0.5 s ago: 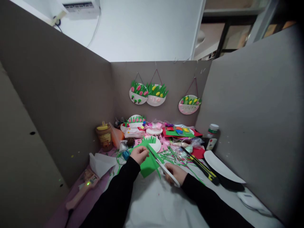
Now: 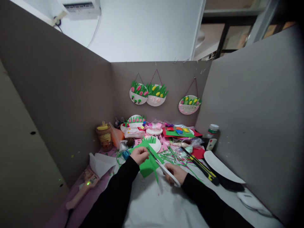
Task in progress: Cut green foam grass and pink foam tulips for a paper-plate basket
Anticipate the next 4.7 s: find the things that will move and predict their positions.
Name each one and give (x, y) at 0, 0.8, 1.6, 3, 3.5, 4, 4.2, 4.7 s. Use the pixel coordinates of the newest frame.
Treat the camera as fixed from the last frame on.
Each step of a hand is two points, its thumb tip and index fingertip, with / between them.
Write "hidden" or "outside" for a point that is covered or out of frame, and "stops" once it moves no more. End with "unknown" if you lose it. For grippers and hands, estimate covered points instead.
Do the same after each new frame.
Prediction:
white scissors: (166, 170) (181, 155) (186, 158) stops
green foam grass blade: (153, 166) (157, 166) (163, 169) (165, 175) (161, 175) stops
thin roll of tape: (123, 159) (123, 159) (123, 159) (123, 159) (133, 156) (143, 153) (147, 152) (161, 160)
thin green foam strip: hidden (154, 155) (162, 157) (155, 150) (157, 152) stops
left hand: (149, 153)/(147, 155) (152, 151)/(148, 154) (161, 158)/(160, 158) (154, 153)/(151, 158) (134, 156)/(128, 150) unknown
right hand: (168, 180)/(166, 174) (182, 158)/(185, 159) (161, 170)/(163, 174) (162, 166)/(162, 166) (161, 168)/(161, 160) (163, 167)/(162, 159) (163, 165)/(162, 158) (169, 159)/(166, 158)

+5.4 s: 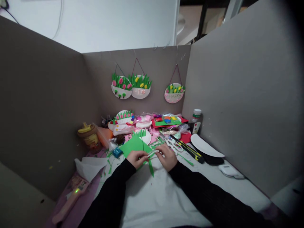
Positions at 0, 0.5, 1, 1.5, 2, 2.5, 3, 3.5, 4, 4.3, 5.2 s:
green foam grass blade: (151, 167) (151, 167) (151, 167) (151, 167) (151, 167) (151, 167) (151, 167) (144, 159) (142, 151) (145, 149) (139, 148)
thin roll of tape: (151, 154) (151, 157) (149, 158) (149, 159) (148, 158) (145, 157) (135, 157) (125, 158) (116, 158) stops
left hand: (148, 157)/(149, 160) (150, 159)/(150, 162) (150, 160)/(151, 163) (152, 160)/(152, 163) (152, 159)/(152, 163) (149, 156)/(150, 157) (124, 146)/(124, 147) (139, 154)/(138, 155) (147, 150)/(148, 152) (149, 153)/(147, 148) (148, 149)/(147, 153)
right hand: (157, 153)/(155, 151) (157, 154)/(155, 156) (157, 154)/(155, 155) (157, 155)/(156, 156) (156, 155)/(155, 153) (156, 155)/(153, 155) (156, 155)/(155, 149) (152, 163)/(150, 155) (152, 152)/(153, 151) (152, 155)/(155, 149) (153, 151)/(155, 153)

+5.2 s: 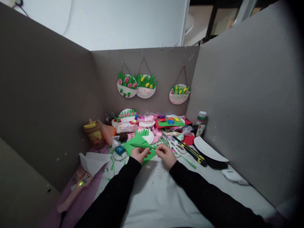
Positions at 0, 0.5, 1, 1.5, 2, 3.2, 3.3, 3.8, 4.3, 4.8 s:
right hand: (156, 150)/(157, 152) (156, 150)/(157, 153) (156, 150)/(158, 152) (155, 150)/(157, 153) (157, 147)/(153, 147) (155, 151)/(156, 155) (154, 151)/(156, 156) (157, 150)/(158, 156) (156, 151)/(156, 153) (157, 153)/(157, 152)

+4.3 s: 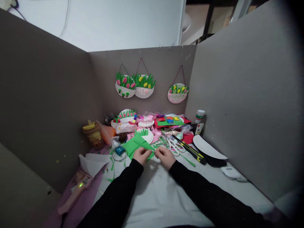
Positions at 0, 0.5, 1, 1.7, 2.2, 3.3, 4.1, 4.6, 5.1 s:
green foam grass blade: (144, 145) (145, 145) (146, 145) (146, 145) (139, 145) (156, 149) (161, 145) (154, 132) (147, 129)
left hand: (152, 150)/(149, 154) (151, 149)/(149, 154) (153, 151)/(149, 157) (152, 152)/(149, 156) (146, 146)/(144, 150) (148, 150)/(147, 147) (148, 150)/(148, 151) (147, 157)/(145, 149) (146, 162)/(143, 155)
right hand: (155, 151)/(156, 152) (156, 152)/(156, 152) (155, 151)/(155, 154) (156, 151)/(155, 155) (169, 142)/(169, 142) (163, 145)/(162, 144) (160, 146)/(159, 145) (151, 130)/(154, 131) (148, 127)/(149, 127)

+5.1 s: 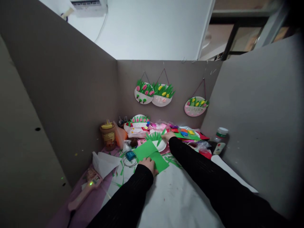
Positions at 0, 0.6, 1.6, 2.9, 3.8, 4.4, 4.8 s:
green foam grass blade: (161, 137) (176, 146) (175, 150) (176, 145) (176, 151) hidden hidden
paper-plate basket with green grass: (156, 142) (164, 154) (165, 158) (164, 152) (163, 156) (166, 161) (164, 160)
left hand: (158, 172)/(154, 165) (162, 157)/(158, 155) (165, 161)/(161, 157) (165, 159)/(160, 156) (158, 153)/(156, 149) (161, 155)/(162, 153) (157, 154)/(158, 151)
right hand: (161, 135)/(164, 135) (177, 145)/(179, 149) (174, 154)/(176, 157) (170, 158)/(171, 151) (170, 160)/(169, 158) (163, 173)/(159, 168) (164, 175)/(164, 172)

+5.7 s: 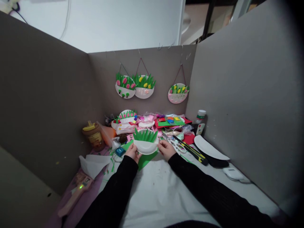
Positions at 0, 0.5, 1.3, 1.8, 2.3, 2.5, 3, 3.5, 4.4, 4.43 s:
green foam sheet: (144, 159) (144, 159) (139, 153) (141, 150) stops
green foam grass blade: (155, 136) (168, 122) (155, 127) stops
paper-plate basket with green grass: (145, 141) (160, 125) (150, 131) stops
left hand: (138, 145)/(137, 142) (142, 152)/(143, 148) (137, 156)/(137, 156) (134, 152)/(136, 150) unknown
right hand: (157, 144)/(160, 146) (169, 127)/(168, 130) (157, 161)/(154, 162) (156, 160)/(153, 160) (155, 159)/(155, 161) (154, 159)/(154, 160) (151, 158)/(152, 160) (150, 155)/(151, 157) stops

